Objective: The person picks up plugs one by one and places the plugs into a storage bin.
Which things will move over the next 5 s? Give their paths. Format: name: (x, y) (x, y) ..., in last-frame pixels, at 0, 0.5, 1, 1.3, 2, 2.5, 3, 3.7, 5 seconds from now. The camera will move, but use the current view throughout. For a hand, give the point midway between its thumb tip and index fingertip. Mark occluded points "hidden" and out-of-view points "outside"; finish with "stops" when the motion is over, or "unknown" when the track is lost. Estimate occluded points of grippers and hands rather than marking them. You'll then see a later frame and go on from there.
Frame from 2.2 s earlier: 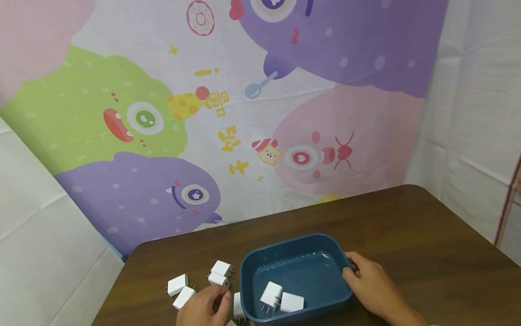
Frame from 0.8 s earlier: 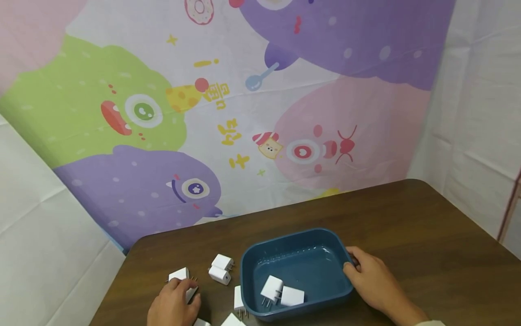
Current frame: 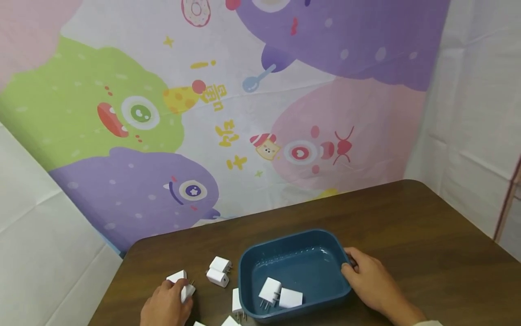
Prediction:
white plug adapter: (187, 292) (188, 292) (188, 292) (189, 293) (192, 291) (195, 288) (203, 285) (214, 286) (236, 273)
left hand: (189, 286) (191, 285) (192, 286) (193, 286) (196, 282) (199, 277) (205, 273) (216, 275) (235, 266)

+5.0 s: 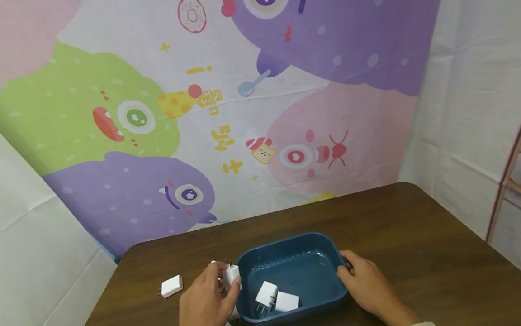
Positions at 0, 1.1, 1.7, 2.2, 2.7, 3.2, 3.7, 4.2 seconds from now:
white plug adapter: (232, 277) (256, 273) (269, 271) (279, 269) (283, 269) (289, 268) (294, 270) (294, 274)
left hand: (232, 270) (255, 265) (269, 262) (279, 260) (282, 259) (288, 258) (291, 259) (285, 260)

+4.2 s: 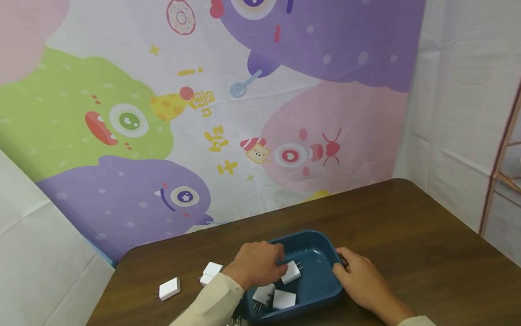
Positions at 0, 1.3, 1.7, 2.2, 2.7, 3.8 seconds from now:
left hand: (281, 259) (225, 259) (216, 265) (203, 273) (193, 279) (175, 276)

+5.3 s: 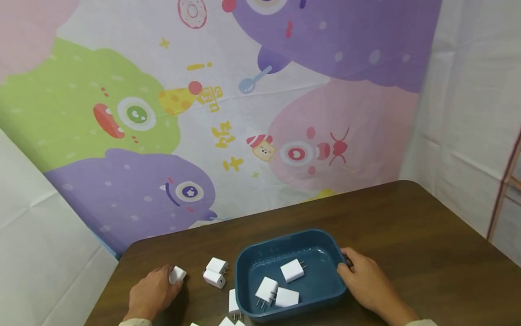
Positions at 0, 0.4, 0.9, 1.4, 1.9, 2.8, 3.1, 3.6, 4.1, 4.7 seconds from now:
white plug adapter: (177, 275) (176, 273) (178, 272) (183, 269) (195, 264) (210, 262) (218, 262) (230, 264) (244, 264) (267, 270)
left hand: (179, 270) (179, 267) (181, 267) (187, 263) (199, 260) (212, 261) (219, 260) (231, 260) (244, 260) (268, 266)

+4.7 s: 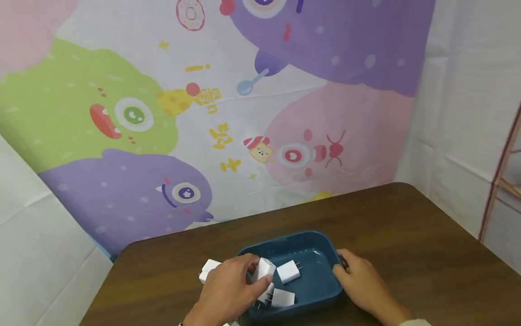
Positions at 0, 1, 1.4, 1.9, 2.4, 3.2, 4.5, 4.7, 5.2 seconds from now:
white plug adapter: (264, 271) (292, 288) (301, 285) (318, 279) stops
left hand: (265, 267) (289, 281) (294, 275) (284, 269) (273, 267) (259, 265) (233, 267) (226, 265) (225, 272)

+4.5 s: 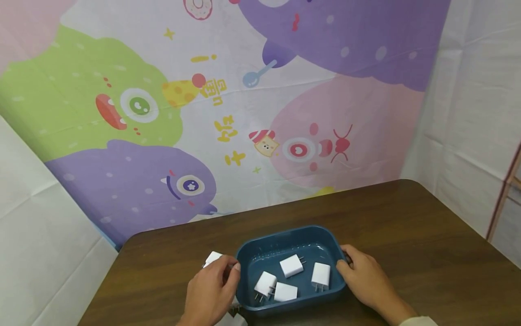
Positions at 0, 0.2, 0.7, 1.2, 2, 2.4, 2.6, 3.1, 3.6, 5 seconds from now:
white plug adapter: (216, 273) (216, 273) (216, 273) (219, 272) (216, 271) (215, 273) (215, 274) (215, 274) (218, 272) (242, 267)
left hand: (237, 260) (230, 259) (228, 265) (224, 262) (217, 265) (214, 271) (215, 271) (215, 269) (216, 264) (238, 257)

